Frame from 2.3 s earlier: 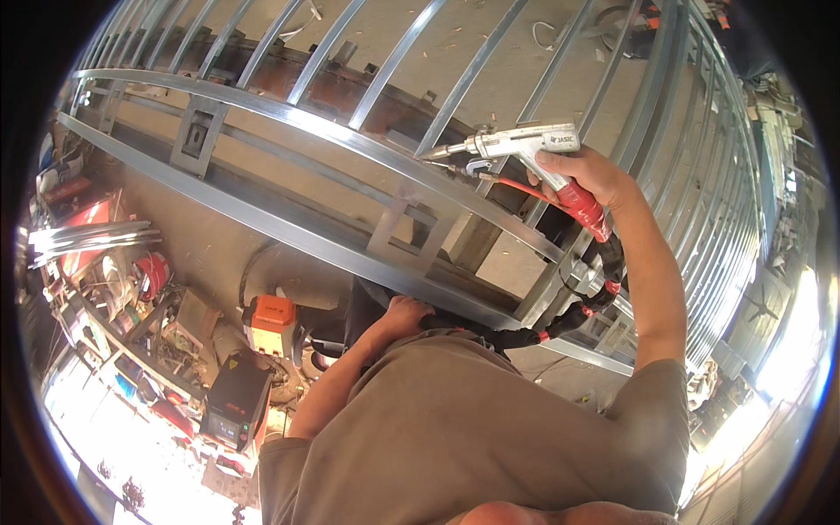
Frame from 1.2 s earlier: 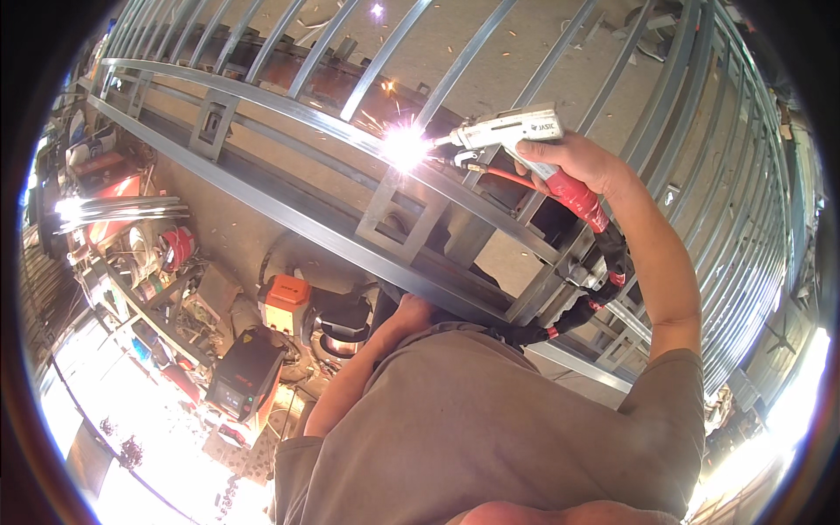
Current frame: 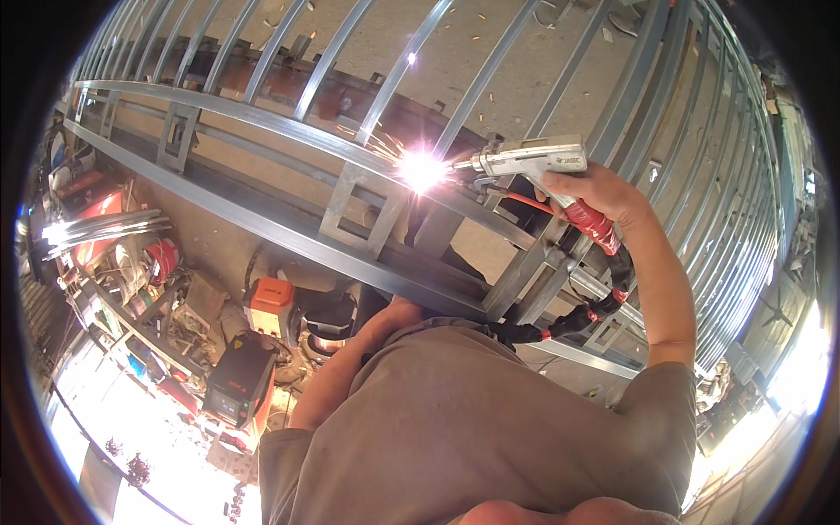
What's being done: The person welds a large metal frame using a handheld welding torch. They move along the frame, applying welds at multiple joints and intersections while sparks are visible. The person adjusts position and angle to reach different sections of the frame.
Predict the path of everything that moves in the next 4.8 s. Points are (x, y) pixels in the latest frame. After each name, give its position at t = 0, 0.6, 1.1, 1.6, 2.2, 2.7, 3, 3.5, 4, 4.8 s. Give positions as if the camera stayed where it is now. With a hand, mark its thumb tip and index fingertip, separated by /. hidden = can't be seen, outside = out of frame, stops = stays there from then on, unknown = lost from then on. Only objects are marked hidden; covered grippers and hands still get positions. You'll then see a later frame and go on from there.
silver welding torch with red handle: (538, 164) (543, 166) (548, 172) (585, 204) (591, 209) (587, 207) (589, 207) (593, 211) (608, 220) (386, 244)
black torch cable with red tape: (509, 333) (513, 335) (514, 337) (509, 352) (528, 351) (538, 348) (540, 346) (542, 348) (534, 346) (438, 328)
left hand: (448, 315)/(451, 285) (452, 317)/(454, 285) (450, 320)/(453, 287) (438, 331)/(448, 304) (460, 335)/(471, 314) (478, 332)/(484, 305) (485, 329)/(490, 303) (488, 329)/(493, 303) (478, 326)/(482, 295) (380, 315)/(378, 306)
right hand: (542, 179)/(537, 182) (545, 182)/(536, 183) (550, 189)/(544, 192) (594, 222)/(584, 215) (596, 226)/(587, 228) (593, 224)/(583, 223) (591, 224)/(584, 224) (595, 229)/(585, 224) (615, 241)/(602, 226) (410, 268)/(392, 223)

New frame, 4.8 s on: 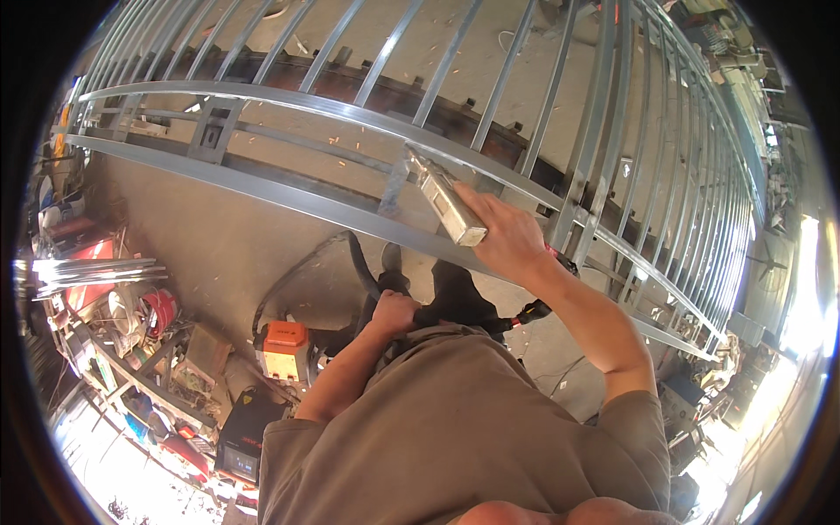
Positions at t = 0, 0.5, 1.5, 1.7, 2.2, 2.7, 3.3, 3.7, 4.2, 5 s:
silver welding torch with red handle: (451, 207) (444, 206) (460, 217) (473, 234) (479, 232) (482, 232) (491, 238) (489, 213) (465, 183) (467, 185)
black torch cable with red tape: (479, 324) (475, 325) (478, 324) (476, 328) (475, 333) (477, 334) (480, 336) (503, 342) (508, 332) (509, 332)
left hand: (418, 322)/(414, 315) (409, 323)/(408, 312) (415, 319)/(411, 313) (416, 319)/(411, 312) (412, 318)/(410, 311) (411, 319)/(409, 312) (417, 319)/(415, 313) (426, 325)/(431, 315) (437, 330)/(439, 322) (444, 332)/(443, 324)
right hand: (474, 230)/(459, 184) (464, 229)/(453, 184) (478, 242)/(465, 194) (492, 261)/(483, 210) (503, 263)/(491, 211) (504, 264)/(494, 209) (508, 267)/(504, 214) (487, 234)/(480, 211) (468, 193)/(452, 190) (470, 198)/(453, 191)

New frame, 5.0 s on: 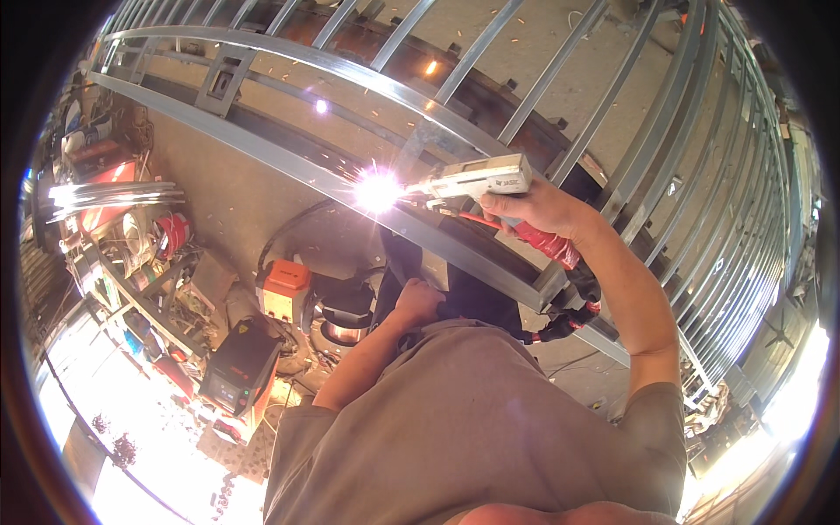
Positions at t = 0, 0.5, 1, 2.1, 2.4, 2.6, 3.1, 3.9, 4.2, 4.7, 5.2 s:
silver welding torch with red handle: (483, 184) (519, 193) (531, 218) (535, 221) (536, 225) (567, 226) (603, 276) (544, 287) (550, 280) stops
black torch cable with red tape: (501, 332) (507, 334) (511, 337) (520, 336) (512, 335) (502, 331) (483, 321) (375, 286) (370, 284) stops
left hand: (437, 316)/(438, 307) (447, 316)/(440, 309) (449, 318)/(444, 310) (453, 317)/(454, 308) (446, 313)/(445, 305) (431, 305)/(431, 294) (408, 272)/(414, 259) (352, 230)/(359, 224) (346, 230)/(353, 221) (348, 226)/(358, 217) (352, 225)/(359, 216)
right hand: (481, 202)/(467, 185) (523, 213)/(511, 204) (534, 236)/(518, 220) (535, 240)/(518, 216) (542, 244)/(534, 223) (578, 246)/(575, 225) (586, 303)/(603, 277) (521, 297)/(561, 290) (526, 287)/(567, 283) (522, 278)/(564, 276) (520, 279)/(565, 277)

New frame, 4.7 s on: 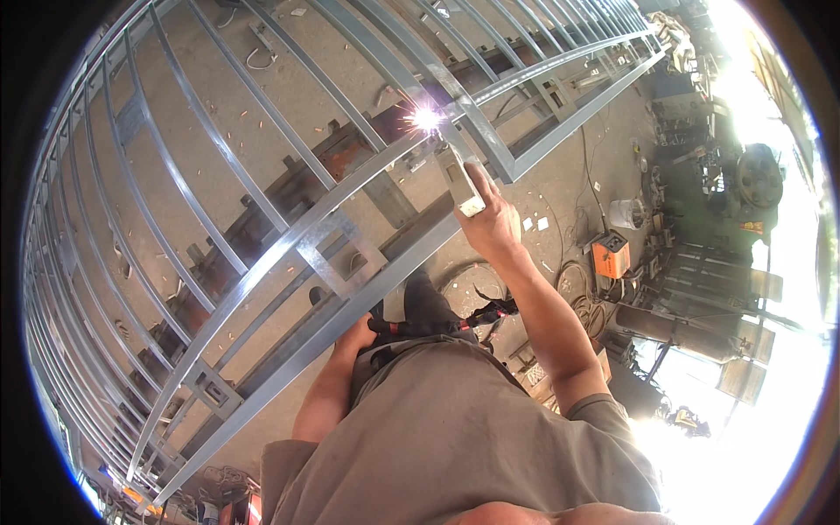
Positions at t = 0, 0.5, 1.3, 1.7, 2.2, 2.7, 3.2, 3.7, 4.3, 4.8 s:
silver welding torch with red handle: (461, 181) (462, 180) (467, 187) (469, 190) (514, 172) (512, 141) (508, 148) (505, 146) (506, 149) (510, 152)
black torch cable with red tape: (430, 328) (429, 326) (430, 327) (433, 327) (438, 321) (447, 318) stops
right hand: (457, 205)/(468, 165) (458, 207)/(469, 165) (463, 215)/(473, 170) (466, 219)/(476, 172) (505, 193)/(510, 174) (507, 151)/(499, 148) (501, 159)/(495, 154) (499, 156)/(492, 151) (499, 162)/(494, 156) (502, 165)/(500, 165)

